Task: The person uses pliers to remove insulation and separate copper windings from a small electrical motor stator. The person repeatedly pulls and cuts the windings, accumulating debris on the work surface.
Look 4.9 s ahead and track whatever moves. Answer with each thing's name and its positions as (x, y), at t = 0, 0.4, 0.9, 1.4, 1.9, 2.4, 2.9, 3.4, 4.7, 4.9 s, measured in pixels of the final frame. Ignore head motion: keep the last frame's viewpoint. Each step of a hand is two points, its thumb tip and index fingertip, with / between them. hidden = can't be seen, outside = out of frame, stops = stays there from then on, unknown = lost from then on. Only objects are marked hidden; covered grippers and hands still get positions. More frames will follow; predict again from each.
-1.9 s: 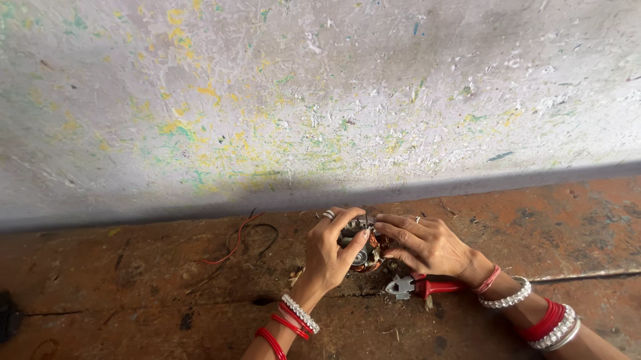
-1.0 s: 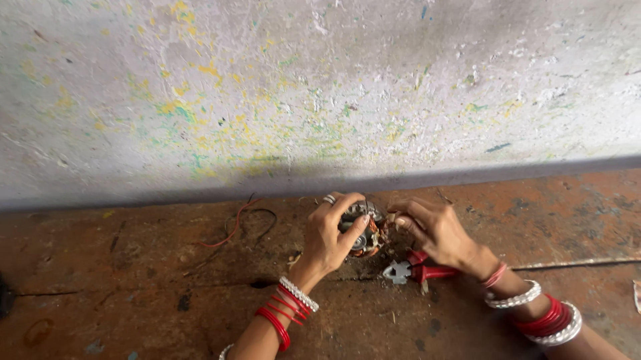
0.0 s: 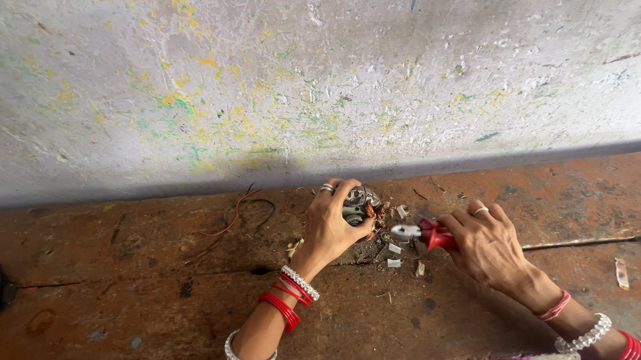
red-handled pliers: (437, 235) (427, 219) (415, 211) (420, 217) (424, 227) (423, 226) (431, 223) (440, 228) stops
left hand: (372, 218)/(357, 187) (361, 202)/(348, 185) (360, 200)/(345, 185) (363, 205)/(351, 187) (373, 213)/(364, 193) (372, 224)/(366, 199) (360, 203)/(355, 192) (359, 195)/(350, 186) stops
right hand: (443, 242)/(446, 222) (431, 229)/(433, 198) (418, 217)/(435, 209) (440, 229)/(434, 217) (436, 231)/(422, 232) (434, 230)/(417, 223) (433, 226)/(430, 212) (384, 216)/(390, 207) (419, 200)/(419, 191) (394, 215)/(383, 207)

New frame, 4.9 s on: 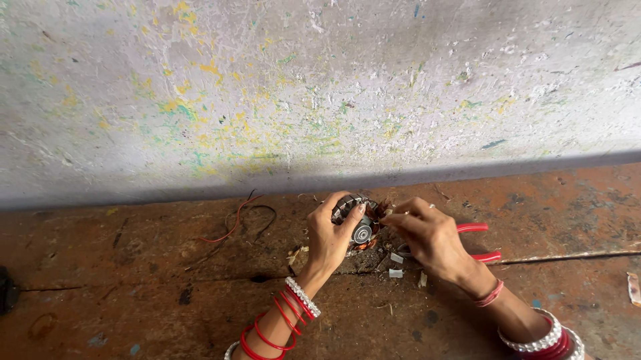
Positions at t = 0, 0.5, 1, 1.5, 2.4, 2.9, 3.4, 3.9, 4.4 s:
right hand: (396, 228)/(384, 219) (383, 233)/(376, 221) (400, 210)/(403, 205) (376, 220)/(388, 210) (379, 219)/(383, 210) (378, 219)/(386, 206) (379, 219)/(383, 213) (390, 230)/(395, 226) (388, 237)/(384, 227)

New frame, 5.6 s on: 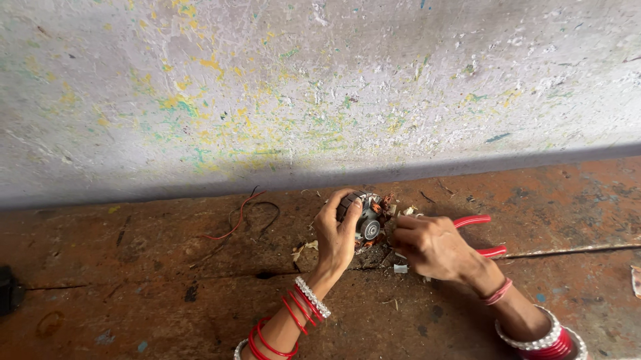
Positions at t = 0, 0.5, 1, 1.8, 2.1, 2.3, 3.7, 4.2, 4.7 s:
right hand: (405, 238)/(400, 242) (388, 237)/(391, 225) (394, 239)/(392, 234) (385, 237)/(389, 227) (387, 238)/(389, 231) (387, 246)/(390, 242) (384, 240)/(385, 229) (452, 182)/(450, 182) (414, 207)/(412, 201)

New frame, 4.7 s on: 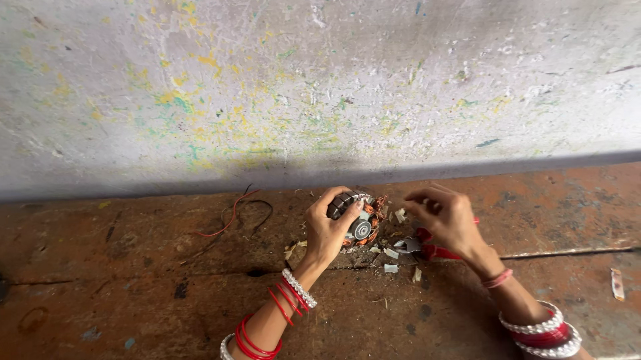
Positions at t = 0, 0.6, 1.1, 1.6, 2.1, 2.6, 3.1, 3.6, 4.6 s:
red-handled pliers: (433, 244) (433, 244) (433, 244) (436, 245) (436, 217) (418, 218) (419, 220) (427, 231) (427, 227)
left hand: (358, 206)/(352, 194) (358, 203)/(353, 194) (358, 204)/(353, 195) (359, 205)/(352, 195) (360, 205)/(355, 195) (361, 205)/(355, 195) (362, 204)/(356, 197) (366, 217)/(368, 199) (366, 212)/(367, 197)
right hand: (408, 206)/(407, 201) (379, 217)/(380, 205) (412, 215)/(406, 202) (468, 255)/(436, 220) (447, 216)/(454, 209) (422, 223)/(426, 205) (436, 218)/(433, 209) (436, 226)/(421, 225) (429, 227)/(423, 210)

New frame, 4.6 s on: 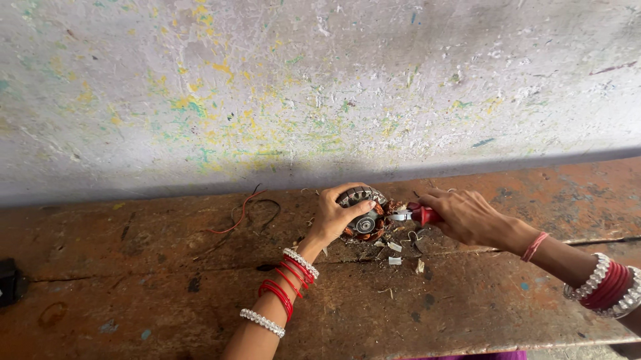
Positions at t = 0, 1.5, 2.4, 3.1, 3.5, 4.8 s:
red-handled pliers: (427, 214) (433, 218) (424, 205) (416, 207) (427, 216) (441, 246)
left hand: (369, 206)/(370, 193) (371, 202)/(369, 192) (356, 200)/(356, 196) (364, 207)/(356, 198) (368, 210)/(371, 195) (371, 208)/(370, 196)
right hand: (429, 221)/(423, 206) (439, 222)/(430, 201) (427, 217)/(432, 187) (425, 206)/(432, 203) (433, 213)/(431, 214) (384, 223)/(414, 219)

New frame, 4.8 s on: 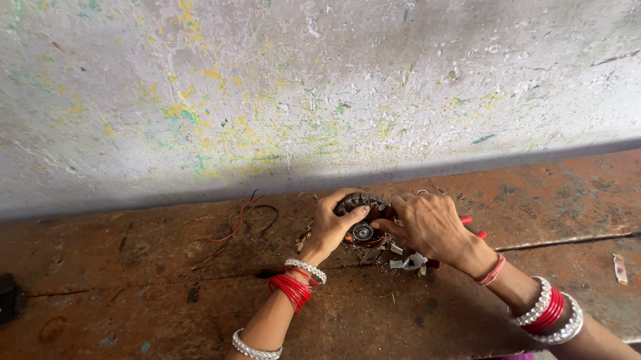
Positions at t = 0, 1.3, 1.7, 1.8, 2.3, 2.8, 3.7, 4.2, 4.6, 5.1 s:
motor stator with copper windings: (364, 220) (363, 221) (363, 219) (364, 219) (362, 219) (363, 219) (347, 220) (361, 219) (355, 219) (353, 220)
red-handled pliers: (442, 248) (442, 248) (442, 248) (442, 248) (442, 248) (442, 248) (435, 244) (424, 234) stops
left hand: (366, 211)/(365, 198) (366, 211)/(364, 198) (363, 210)/(364, 197) (364, 209)/(363, 197) (365, 207)/(363, 198) (364, 207)/(361, 196) (322, 206)/(332, 194) (343, 203)/(355, 191) (335, 200)/(346, 190) (340, 198)/(343, 189)
right hand: (380, 225)/(410, 220) (387, 224)/(407, 219) (389, 239)/(414, 232) (383, 241)/(412, 234) (383, 229)/(401, 237) (373, 241)/(400, 247) (436, 270)/(419, 230) (428, 253)/(410, 221) (392, 209)/(383, 209) (386, 220)/(378, 215)

